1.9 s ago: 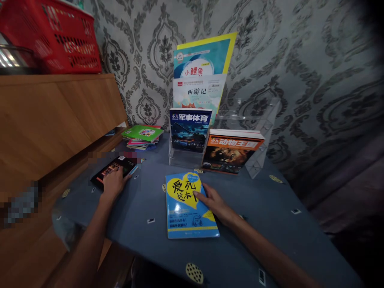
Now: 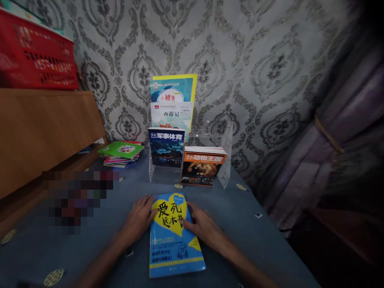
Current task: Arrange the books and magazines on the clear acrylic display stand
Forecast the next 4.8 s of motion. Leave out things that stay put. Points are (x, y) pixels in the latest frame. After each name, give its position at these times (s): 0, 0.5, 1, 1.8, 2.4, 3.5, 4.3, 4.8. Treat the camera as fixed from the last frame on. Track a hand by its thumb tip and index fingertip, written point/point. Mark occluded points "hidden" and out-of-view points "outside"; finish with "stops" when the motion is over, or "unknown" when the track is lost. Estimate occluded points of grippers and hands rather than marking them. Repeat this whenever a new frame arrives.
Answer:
dark landmarks book with a red title band: (79, 203) (79, 203) (79, 203) (83, 195) (88, 199) (99, 209) (101, 208) (114, 226)
left hand: (155, 208)/(157, 199) (105, 197)/(97, 190) (103, 198)/(99, 192) (102, 195)/(99, 196) (102, 204)/(104, 202) (85, 206)/(80, 203) (95, 190)/(93, 185) (91, 237)/(86, 231)
right hand: (181, 220)/(181, 208) (183, 219)/(181, 205) (204, 158)/(205, 145) (205, 157)/(203, 150) (145, 206)/(138, 202) (113, 211)/(113, 197) (111, 216)/(107, 208) (110, 232)/(111, 216)

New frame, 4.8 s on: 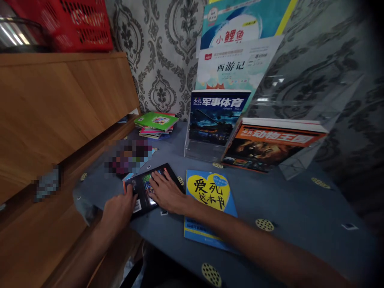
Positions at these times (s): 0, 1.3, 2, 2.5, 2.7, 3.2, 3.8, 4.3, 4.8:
dark landmarks book with a red title band: (151, 190) (149, 196) (144, 202) (150, 193) (151, 191) (159, 196) (160, 195) (156, 193) (158, 192)
left hand: (133, 194)/(129, 188) (146, 209)/(143, 188) (117, 228)/(129, 217) (123, 188)/(129, 187) (131, 195)/(137, 195) (155, 183)/(153, 172) (156, 181)/(155, 171) (156, 179)/(156, 169) (163, 178)/(172, 172)
right hand: (148, 193)/(148, 181) (155, 223)/(161, 193) (161, 207)/(158, 203) (174, 178)/(170, 173) (176, 172)/(173, 168) (175, 166)/(161, 174) (160, 185)/(159, 172) (168, 222)/(170, 199) (171, 239)/(171, 217)

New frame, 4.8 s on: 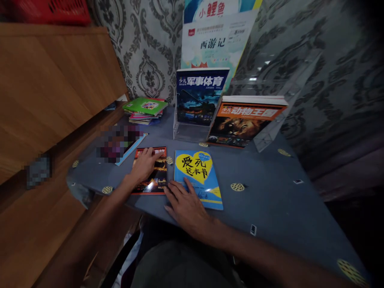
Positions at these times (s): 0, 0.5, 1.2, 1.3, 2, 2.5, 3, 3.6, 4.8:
dark landmarks book with a red title band: (149, 170) (150, 170) (150, 171) (149, 171) (147, 171) (144, 156) (156, 129) (196, 76) (197, 97)
left hand: (154, 159)/(162, 153) (155, 165)/(166, 158) (143, 178)/(143, 167) (141, 175)/(141, 165) (138, 164)/(140, 160) (129, 157)/(133, 148) (143, 131)/(146, 124) (171, 90)/(176, 80) (179, 92)/(178, 86)
right hand: (163, 206)/(162, 189) (164, 205)/(162, 189) (160, 193)/(160, 180) (157, 185)/(158, 173) (158, 176)/(156, 159) (162, 158)/(162, 163) (176, 131)/(171, 126) (222, 74)/(216, 62) (219, 91)/(219, 95)

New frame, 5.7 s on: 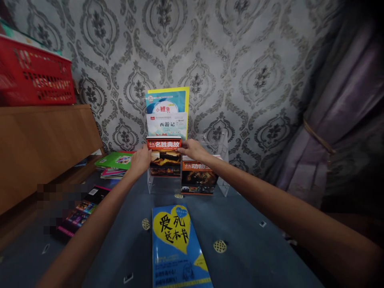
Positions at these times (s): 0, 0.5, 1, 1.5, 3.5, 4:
bunch of books with an orange lion cover: (200, 176) (198, 176) (170, 176) (162, 175) stops
left hand: (150, 150)/(148, 150) (150, 152)/(147, 150) (150, 152)/(149, 149) (141, 152)/(145, 157) unknown
right hand: (177, 149)/(177, 150) (197, 170)/(198, 162) (168, 169)/(169, 162) (162, 167)/(161, 157) (177, 152)/(175, 146) (176, 154)/(177, 145)

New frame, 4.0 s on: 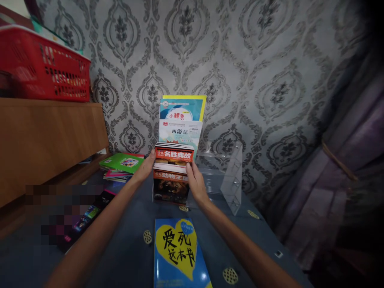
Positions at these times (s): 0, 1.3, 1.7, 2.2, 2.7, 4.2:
left hand: (154, 148)/(165, 149) (157, 167)/(156, 158) (157, 155)/(159, 148) (157, 154)/(159, 149) (157, 153)/(160, 151) (162, 228)/(157, 212)
right hand: (187, 165)/(188, 155) (188, 178)/(189, 167) (190, 158)/(189, 152) (185, 153)/(185, 153) (185, 153)/(186, 155) (174, 244)/(175, 222)

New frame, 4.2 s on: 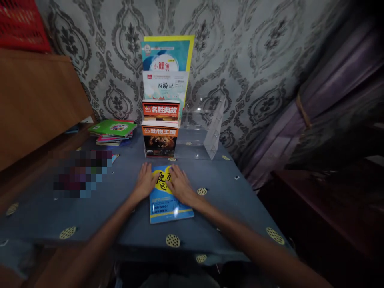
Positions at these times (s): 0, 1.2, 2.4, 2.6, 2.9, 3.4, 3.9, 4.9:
blue book with a yellow heart: (169, 194) (172, 198) (192, 187) (188, 189) (170, 196) (159, 196) (159, 194) (167, 195)
left hand: (156, 172)/(151, 163) (166, 183)/(164, 171) (187, 179)/(182, 173) (182, 181)/(176, 175) (162, 184)/(159, 179) (152, 183)/(149, 186) (149, 182)/(147, 182) (125, 166)/(122, 166)
right hand: (165, 179)/(166, 167) (183, 170)/(183, 165) (202, 177)/(195, 170) (194, 178)/(191, 173) (175, 186)/(177, 178) (167, 186)/(174, 173) (170, 187)/(173, 173) (180, 183)/(182, 180)

